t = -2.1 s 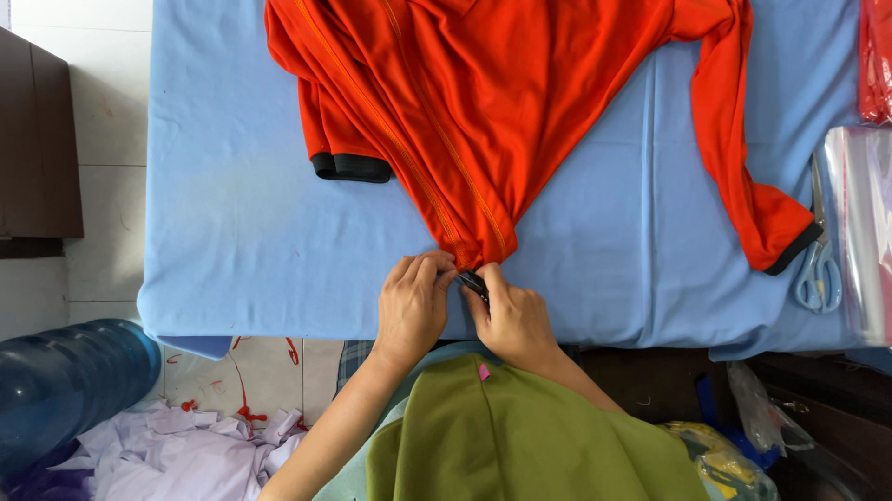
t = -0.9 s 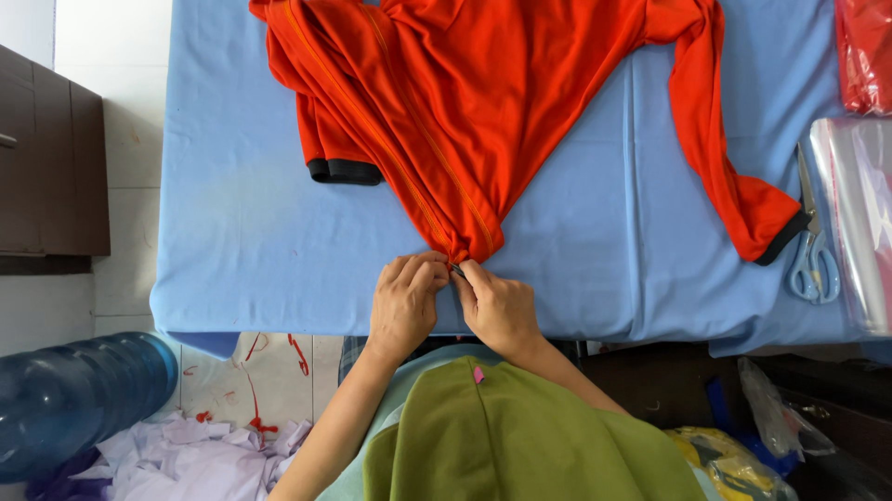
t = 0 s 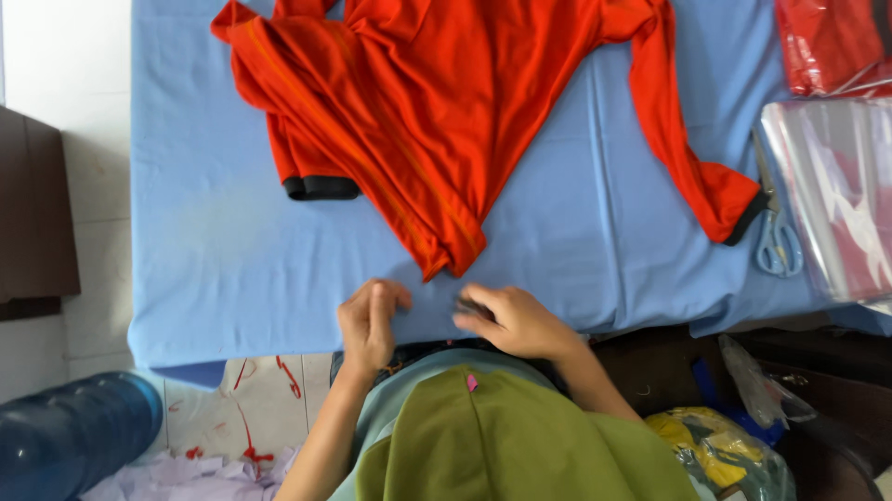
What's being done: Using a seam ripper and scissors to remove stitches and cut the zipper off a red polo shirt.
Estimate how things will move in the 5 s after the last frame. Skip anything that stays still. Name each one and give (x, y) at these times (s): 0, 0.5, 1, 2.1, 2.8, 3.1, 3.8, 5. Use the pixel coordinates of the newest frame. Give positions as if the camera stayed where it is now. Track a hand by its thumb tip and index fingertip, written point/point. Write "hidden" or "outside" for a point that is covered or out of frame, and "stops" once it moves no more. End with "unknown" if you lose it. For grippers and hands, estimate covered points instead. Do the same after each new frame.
red long-sleeved polo shirt: (453, 81) (462, 61) (456, 52) (390, 68) (379, 76) (381, 74) (386, 74) (400, 69)
dark blue thread snips: (474, 309) (687, 252) (699, 250) stops
scissors with light blue handles: (774, 213) (774, 213) (778, 212) (518, 301) (532, 283) (532, 280) (536, 284) (523, 327)
left hand: (384, 279)/(409, 302) (431, 271)/(415, 276) (390, 284)/(390, 261) (393, 280)/(397, 261) (396, 286)/(403, 260) (397, 286)/(404, 262) (402, 287)/(409, 265) (434, 295)/(438, 285)
right hand: (461, 312)/(468, 304) (688, 251)/(691, 240) (766, 247)/(788, 236) (527, 350)/(553, 318) (541, 316)/(565, 292) (543, 312)/(568, 285) (549, 309)/(571, 290) (549, 349)/(555, 349)

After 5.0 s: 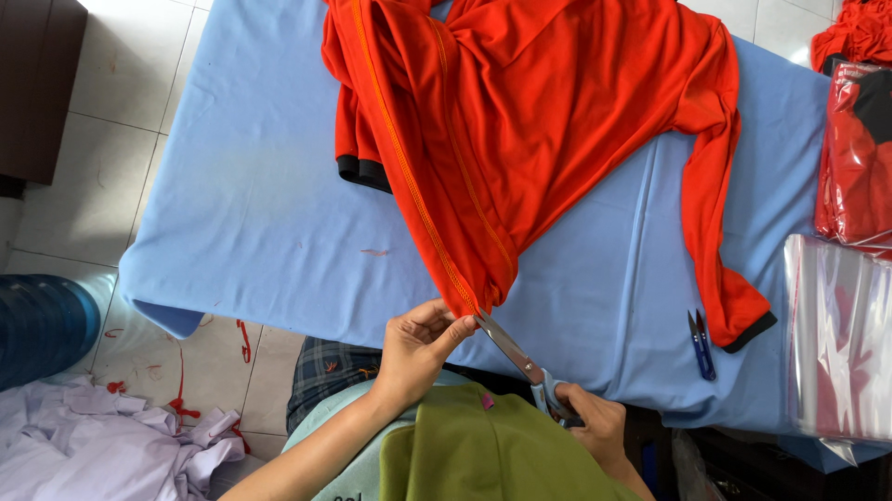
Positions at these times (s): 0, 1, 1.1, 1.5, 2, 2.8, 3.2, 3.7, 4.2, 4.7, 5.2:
scissors with light blue handles: (534, 373) (524, 372) (524, 371) (523, 364) (511, 365) (508, 360) (498, 351) (498, 347) (494, 334) (493, 334) (491, 325)
left hand: (473, 320)/(478, 311) (476, 321)/(482, 307) (476, 322)/(482, 306) (477, 320)/(484, 311) (472, 316)/(481, 318) (466, 308)/(480, 303) (470, 309)/(483, 310) (460, 296)/(476, 299) (466, 295)/(480, 307) (456, 283)/(464, 301) (457, 288)/(469, 290)
right hand: (554, 403)/(559, 404) (537, 406)/(540, 406) (535, 404)/(541, 403) (539, 397)/(546, 406) (541, 402)/(531, 405) (512, 389)/(525, 402) (526, 386)/(521, 397) (494, 383)/(516, 394) (487, 371)/(519, 382) (478, 374)/(513, 382) (482, 359)/(509, 371)

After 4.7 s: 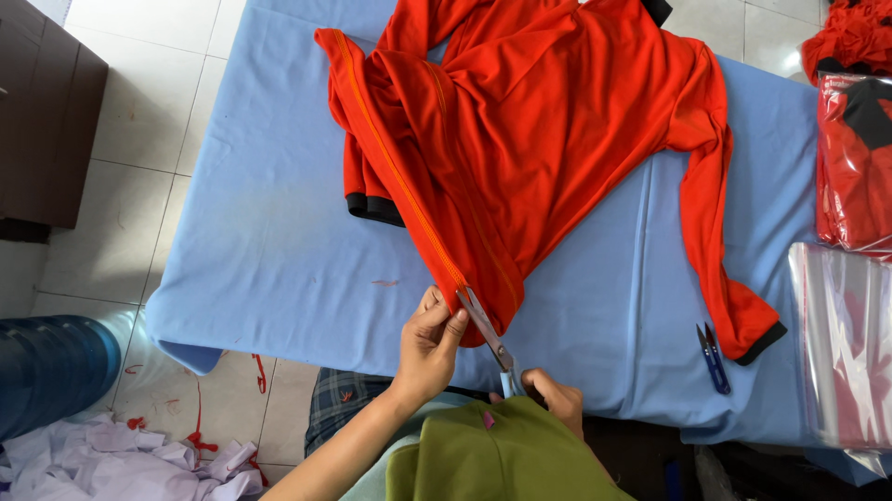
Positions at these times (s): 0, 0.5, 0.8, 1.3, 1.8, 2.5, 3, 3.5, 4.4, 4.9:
scissors with light blue handles: (502, 356) (499, 348) (500, 346) (492, 340) (492, 340) (493, 339) (493, 332) (495, 327) (830, 333) (820, 329)
left hand: (463, 309)/(471, 326) (464, 314)/(476, 316) (465, 315)/(477, 314) (453, 303)/(466, 307) (454, 304)/(465, 312) (453, 295)/(460, 313) (457, 299)/(467, 305) (463, 307)/(471, 299) (397, 292)/(387, 268) (334, 338)/(345, 346)
right hand: (490, 397)/(525, 403) (492, 381)/(519, 392) (502, 375)/(519, 391) (484, 382)/(516, 385) (487, 375)/(513, 382) (480, 383)/(515, 385) (490, 368)/(515, 377) (485, 371)/(517, 372) (769, 338)/(795, 358) (781, 361)/(830, 376)

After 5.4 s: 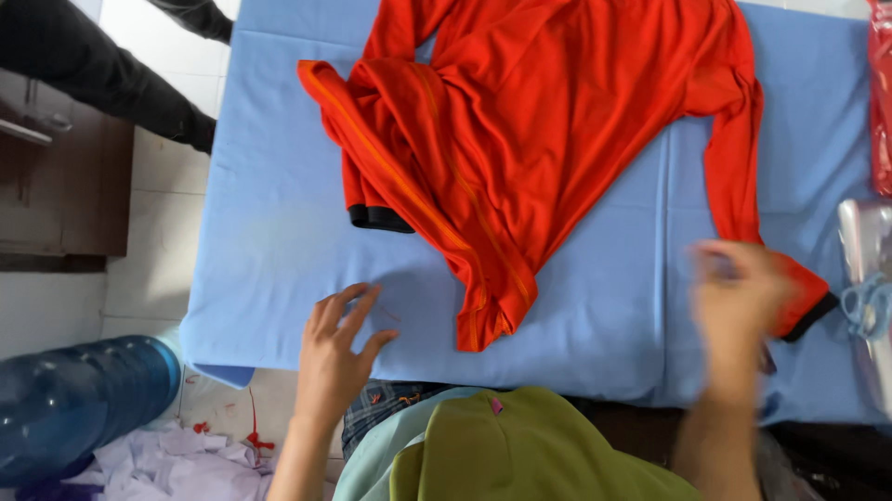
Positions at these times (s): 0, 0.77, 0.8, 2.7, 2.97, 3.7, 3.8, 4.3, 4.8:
red long-sleeved polo shirt: (523, 118) (537, 117) (539, 117) (536, 364) (500, 377) (533, 227) (527, 248) (522, 254) (523, 256)
right hand: (705, 262)/(707, 250) (492, 340)/(493, 349) (492, 359)/(486, 362) (628, 327)/(650, 265) (724, 331)/(717, 313) (629, 252)/(640, 236) (642, 277)/(638, 273) (547, 170)/(561, 171) (545, 184)/(555, 181)

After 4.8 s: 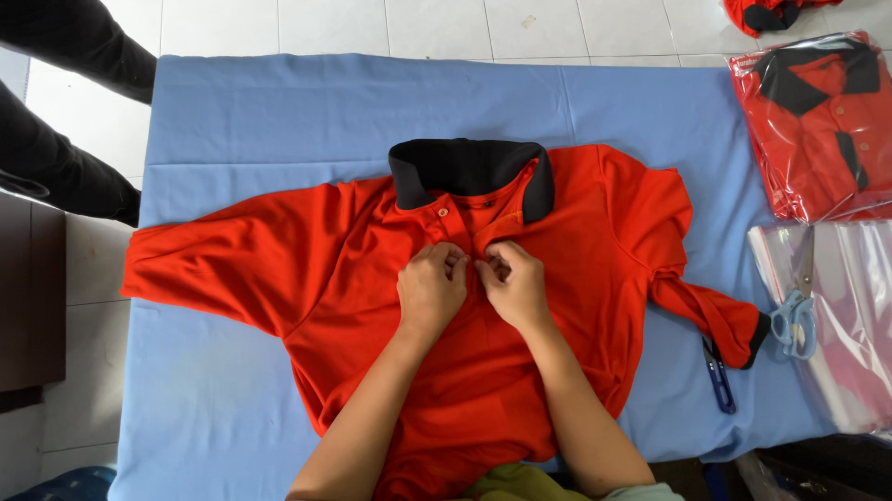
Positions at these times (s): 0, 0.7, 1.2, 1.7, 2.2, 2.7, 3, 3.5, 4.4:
left hand: (462, 260)/(458, 260) (460, 262)/(464, 257) (463, 258)/(466, 254) (461, 256)/(467, 251) (469, 247)/(464, 247) (443, 250)/(438, 247) (452, 254)/(453, 247) (470, 258)/(472, 233) (471, 231)/(470, 217)
right hand: (478, 260)/(487, 257) (480, 268)/(483, 262) (478, 263)/(481, 257) (478, 260)/(474, 255) (467, 261)/(471, 257) (459, 258)/(463, 254) (468, 262)/(468, 259) (485, 236)/(481, 242) (502, 216)/(509, 212)

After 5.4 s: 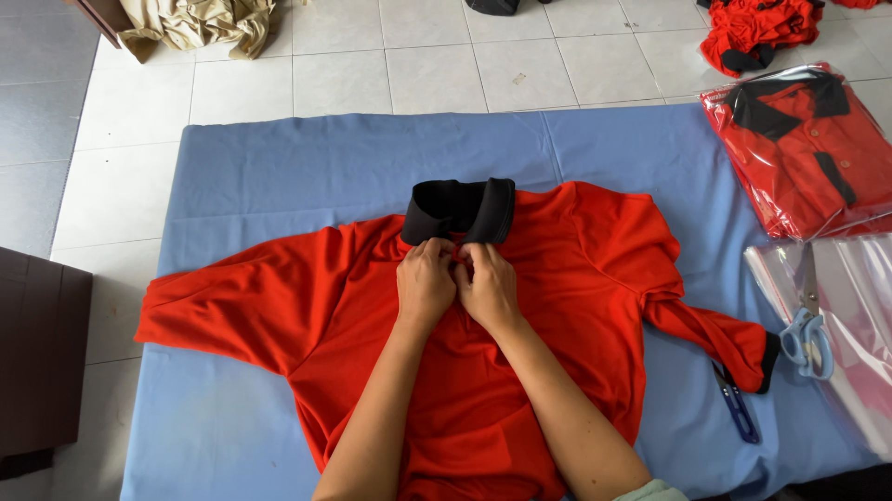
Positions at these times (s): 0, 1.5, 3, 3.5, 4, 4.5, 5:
left hand: (446, 256)/(449, 254) (445, 259)/(444, 254) (437, 248)/(457, 255) (454, 246)/(459, 264) (444, 248)/(452, 262) (460, 251)/(463, 268) (471, 275)/(462, 276)
right hand: (462, 264)/(462, 254) (450, 265)/(455, 259) (446, 268)/(453, 261) (457, 272)/(464, 264) (451, 265)/(461, 259) (472, 259)/(469, 257) (509, 229)/(525, 226)

